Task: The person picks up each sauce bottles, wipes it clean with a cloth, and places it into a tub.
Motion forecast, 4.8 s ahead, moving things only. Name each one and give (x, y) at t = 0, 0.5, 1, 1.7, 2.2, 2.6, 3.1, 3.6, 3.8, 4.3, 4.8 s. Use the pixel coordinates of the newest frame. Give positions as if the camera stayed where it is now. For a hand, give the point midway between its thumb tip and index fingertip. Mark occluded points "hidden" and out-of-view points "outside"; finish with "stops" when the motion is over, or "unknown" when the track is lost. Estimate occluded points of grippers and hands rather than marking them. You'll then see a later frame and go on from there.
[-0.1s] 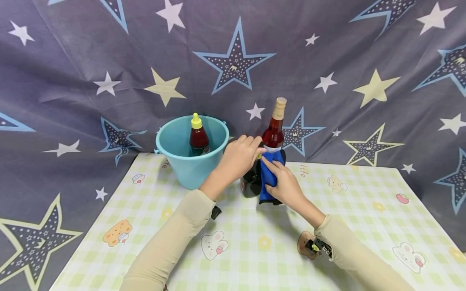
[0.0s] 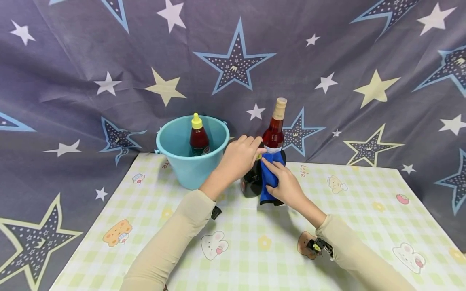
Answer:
blue cloth: (272, 178) (273, 180) (274, 195) (277, 190) (282, 160) (276, 151) (274, 165) (273, 173) (274, 173) (273, 176) (276, 184)
right hand: (258, 172) (258, 172) (259, 182) (261, 178) (268, 152) (262, 145) (258, 157) (258, 165) (258, 166) (259, 169) (261, 174)

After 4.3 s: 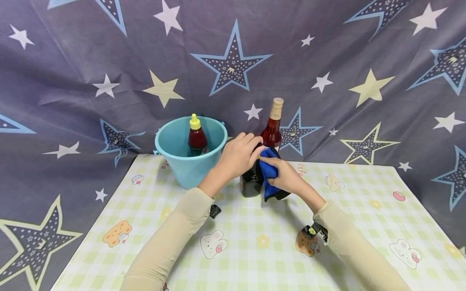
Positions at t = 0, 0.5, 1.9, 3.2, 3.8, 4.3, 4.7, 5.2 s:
blue cloth: (272, 175) (274, 183) (284, 169) (267, 165) (269, 171) (268, 175) (270, 182) (270, 192)
right hand: (257, 168) (259, 174) (271, 159) (254, 158) (254, 165) (254, 170) (256, 174) (258, 182)

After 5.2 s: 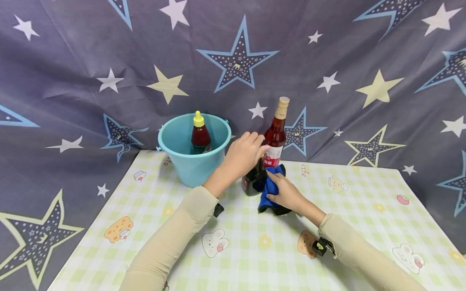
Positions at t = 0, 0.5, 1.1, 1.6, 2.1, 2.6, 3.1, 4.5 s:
dark soy sauce bottle: (253, 177) (254, 177) (255, 177) (254, 177) (253, 177) (253, 177) (253, 177) (254, 160)
blue cloth: (273, 192) (278, 185) (280, 160) (276, 167) (275, 172) (275, 174) (275, 174) (288, 189)
left hand: (260, 144) (259, 144) (260, 143) (259, 144) (259, 144) (259, 145) (260, 144) (253, 121)
right hand: (260, 181) (265, 174) (265, 154) (263, 161) (261, 166) (261, 168) (261, 168) (275, 180)

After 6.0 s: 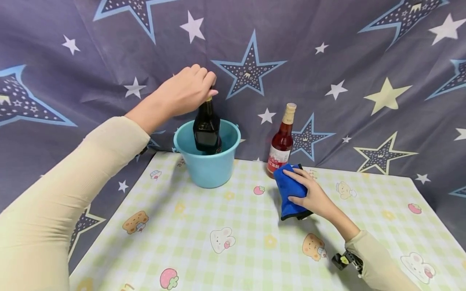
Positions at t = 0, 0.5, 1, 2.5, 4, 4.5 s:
dark soy sauce bottle: (207, 129) (207, 137) (207, 138) (204, 148) stops
left hand: (207, 88) (207, 101) (207, 111) (203, 137) (290, 104) (292, 109)

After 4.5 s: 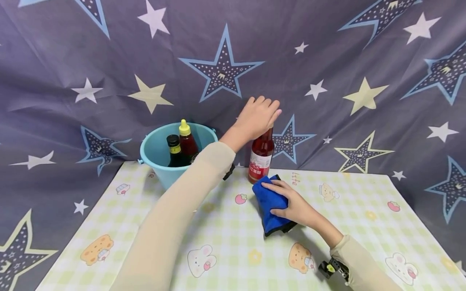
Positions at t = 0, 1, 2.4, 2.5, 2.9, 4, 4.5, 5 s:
tall red sauce bottle: (262, 149) (253, 156) (246, 165) (246, 165) (246, 165) (241, 168) (243, 167) (245, 166)
blue cloth: (274, 205) (284, 203) (282, 197) (282, 191) (280, 160) (265, 155) (266, 161) (265, 171)
left hand: (272, 111) (259, 117) (252, 124) stops
right hand: (260, 197) (271, 194) (269, 188) (270, 181) (269, 152) (252, 148) (252, 154) (252, 164)

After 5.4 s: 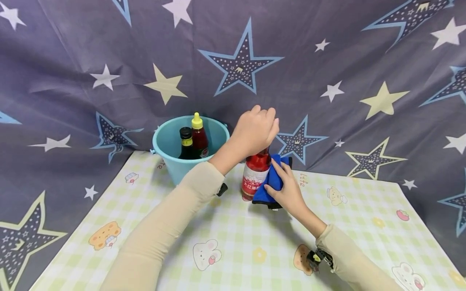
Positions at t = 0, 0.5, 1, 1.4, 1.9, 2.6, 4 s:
blue cloth: (272, 182) (271, 192) (272, 199) (285, 180) (291, 136) (280, 145) (278, 169)
right hand: (262, 172) (261, 181) (260, 187) (273, 168) (284, 125) (269, 136) (265, 160)

